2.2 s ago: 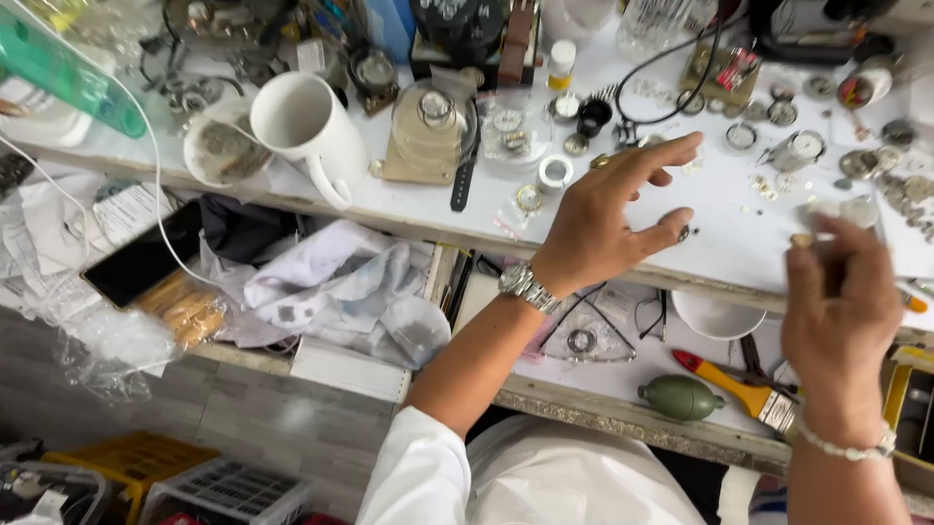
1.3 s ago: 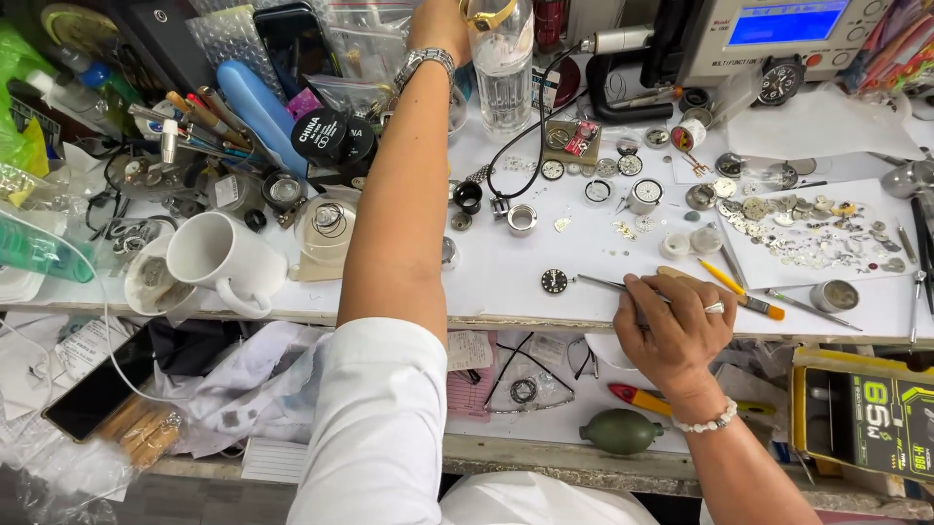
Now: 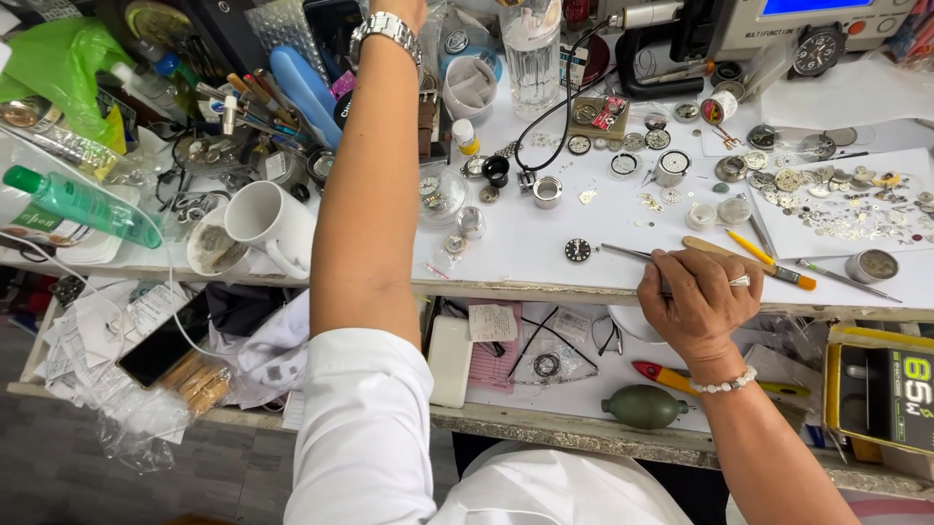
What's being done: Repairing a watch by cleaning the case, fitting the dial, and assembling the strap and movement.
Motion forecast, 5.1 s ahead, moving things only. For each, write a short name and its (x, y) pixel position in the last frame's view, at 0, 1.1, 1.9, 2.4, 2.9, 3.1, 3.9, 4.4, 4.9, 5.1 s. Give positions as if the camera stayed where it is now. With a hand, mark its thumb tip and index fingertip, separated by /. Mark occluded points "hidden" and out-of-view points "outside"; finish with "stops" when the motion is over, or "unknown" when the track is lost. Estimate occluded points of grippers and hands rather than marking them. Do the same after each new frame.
gold watch case with black strap: hidden (519, 394) (364, 409) (293, 502) (341, 403) (414, 377) (496, 372) (488, 371) (476, 365) (469, 362)
stained white cloth: (274, 347) (274, 347) (274, 347) (292, 353) (448, 343) (526, 362) (512, 384) (513, 393) (519, 363) (533, 368)
left hand: outside (509, 380)/(535, 359) (340, 376)/(358, 377) (318, 511)/(284, 431) (370, 437)/(354, 347) (442, 408)/(425, 327) (493, 395)/(487, 340) (494, 391)/(481, 332) (488, 387)/(462, 326) (484, 386)/(456, 324)
right hand: (651, 264)/(654, 256) (538, 388)/(546, 380) (500, 451)/(476, 408) (358, 328)/(358, 320) (511, 335)/(504, 320) (582, 336)/(573, 326) (509, 392)/(515, 347) (506, 384)/(505, 364) (533, 324)/(521, 334) (563, 321)/(554, 337)

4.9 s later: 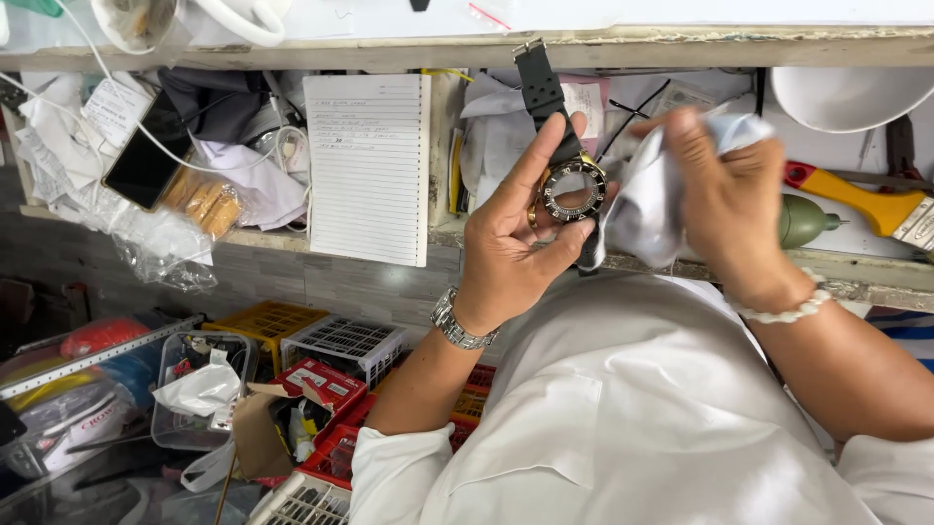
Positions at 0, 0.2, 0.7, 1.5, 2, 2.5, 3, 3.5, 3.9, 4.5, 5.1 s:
gold watch case with black strap: (574, 190) (564, 187) (436, 203) (493, 215) (491, 217) (497, 218) (457, 227) (520, 233) (528, 243) (526, 229) (536, 240)
stained white cloth: (660, 190) (684, 195) (632, 203) (607, 229) (619, 239) (612, 239) (607, 208) (566, 238) (563, 225) (559, 247) (560, 235)
left hand: (590, 222)/(554, 126) (585, 221)/(545, 123) (414, 183)/(449, 108) (459, 185)/(538, 109) (457, 187)/(540, 108) (472, 188)/(544, 116) (411, 195)/(490, 137) (482, 206)/(536, 146) (494, 196)/(553, 145) (486, 196)/(558, 151) (501, 210)/(553, 147)
right hand: (672, 117)/(639, 135) (722, 109)/(694, 138) (675, 191)/(661, 173) (613, 201)/(619, 184) (619, 207)/(615, 200) (614, 202)/(615, 197) (616, 172)/(633, 152) (534, 210)/(554, 200) (527, 213)/(552, 195) (522, 244)/(544, 229) (540, 205)/(562, 206)

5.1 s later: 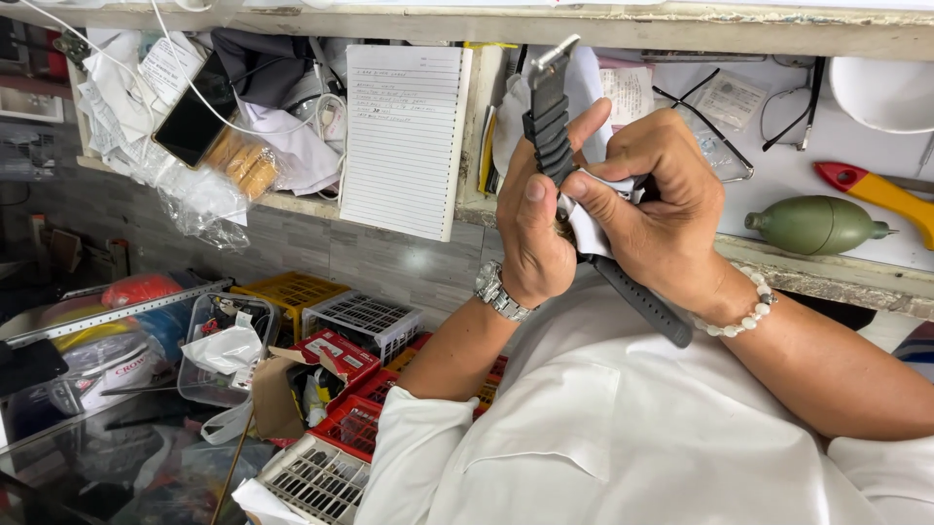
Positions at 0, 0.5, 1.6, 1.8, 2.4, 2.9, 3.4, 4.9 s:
gold watch case with black strap: (568, 213) (522, 181) (525, 195) (509, 211) (539, 207) (398, 218) (469, 206) (528, 181)
stained white cloth: (591, 216) (633, 209) (690, 175) (673, 137) (529, 129) (529, 129) (529, 129) (495, 144)
left hand: (536, 178)/(595, 120) (479, 151)/(555, 98) (501, 163)/(561, 137) (470, 179)/(539, 158) (489, 182)/(564, 169) (389, 191)/(362, 144) (498, 235)/(457, 160) (546, 221)/(528, 132)
right hand: (575, 179)/(598, 182) (675, 123)/(644, 176) (711, 125)/(720, 118) (731, 68)/(738, 73) (748, 235)/(762, 178) (663, 144)/(665, 131) (600, 119)/(610, 94) (559, 189)/(563, 159)

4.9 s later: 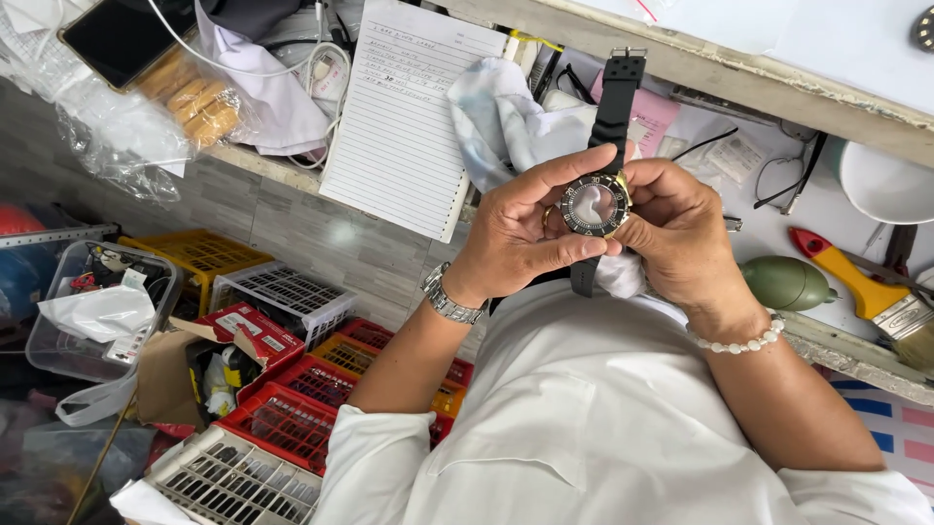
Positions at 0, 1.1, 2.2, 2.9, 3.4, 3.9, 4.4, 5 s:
gold watch case with black strap: (594, 206) (601, 195) (597, 211) (604, 231) (620, 223) (624, 218) (624, 222) (629, 215)
left hand: (603, 250)/(607, 155) (607, 232)/(594, 149) (613, 253)/(604, 163) (602, 275)/(629, 200) (624, 272)/(641, 184) (634, 260)/(637, 183) (636, 265)/(641, 186) (642, 257)/(638, 183)
right hand: (606, 216)/(612, 184) (631, 194)/(629, 152) (620, 227)/(618, 160) (634, 254)/(616, 175) (658, 242)/(671, 154) (661, 221)/(654, 157) (665, 228)/(642, 153) (672, 220)/(659, 168)

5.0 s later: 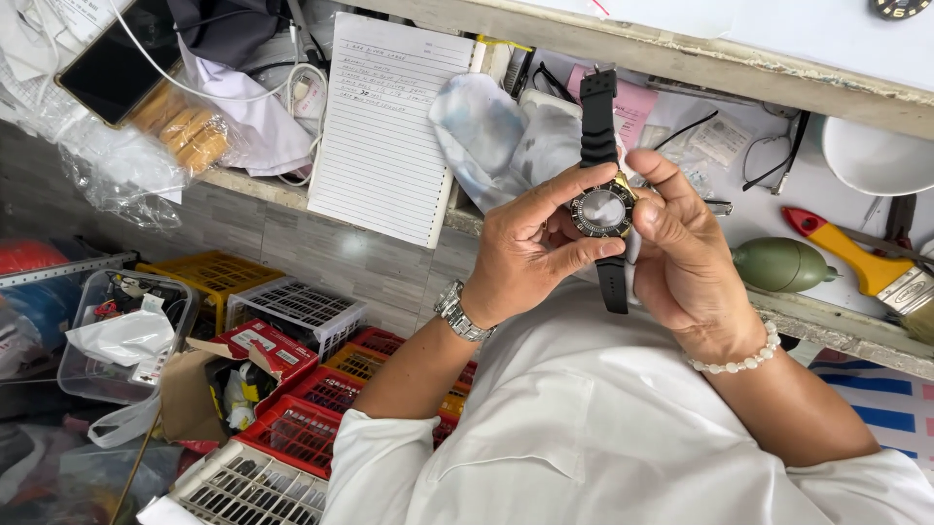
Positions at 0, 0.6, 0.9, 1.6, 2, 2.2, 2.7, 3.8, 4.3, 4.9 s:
gold watch case with black strap: (601, 209) (606, 249) (606, 223) (613, 208) (627, 217) (628, 217) (581, 190) (583, 191) (544, 195) (226, 321)
stained white cloth: (533, 146) (548, 162) (551, 150) (556, 150) (555, 153) (564, 153) (626, 227) (608, 226) (582, 223) (451, 96)
left hand: (618, 249)/(606, 176) (596, 283)/(632, 224) (605, 273)/(629, 192) (619, 253)/(626, 163) (634, 262)/(631, 167) (635, 264)/(635, 171) (593, 235)/(580, 154) (578, 213)/(582, 141) (543, 224)/(532, 154) (188, 331)/(130, 276)
right hand: (645, 210)/(633, 158) (639, 275)/(605, 204) (648, 240)/(642, 162) (649, 258)/(683, 156) (655, 242)/(661, 168) (661, 237)/(667, 150) (655, 226)/(668, 183) (575, 177)/(594, 160) (552, 164)/(554, 170) (136, 108)/(142, 1)

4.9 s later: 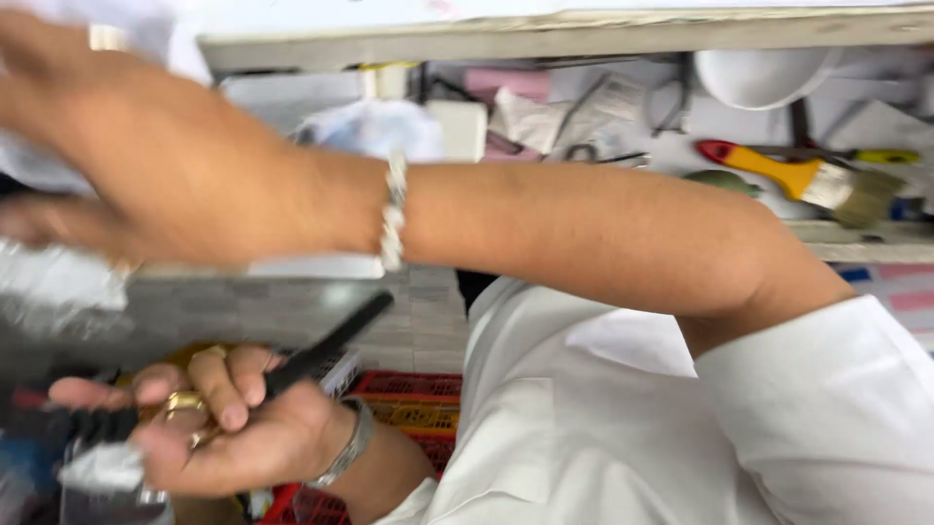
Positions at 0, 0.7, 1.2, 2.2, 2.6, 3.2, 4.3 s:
gold watch case with black strap: (182, 413) (603, 198) (651, 187) (635, 195) (642, 202) (639, 204) (645, 211)
stained white cloth: (343, 134) (282, 170) stops
green rubber air blower: (718, 184) (726, 200) outside (841, 162) (850, 137) (819, 189) (846, 145)
left hand: (142, 435)/(68, 399) (558, 165)/(637, 151) (620, 137)/(676, 151) (596, 148)/(643, 198) (609, 149)/(664, 185) (605, 152)/(641, 222) (624, 150)/(686, 191)
right hand: (10, 235)/outside (708, 219)/(680, 176) outside (925, 166)/(788, 120) outside/(782, 89) outside/(777, 161) outside/(796, 84)

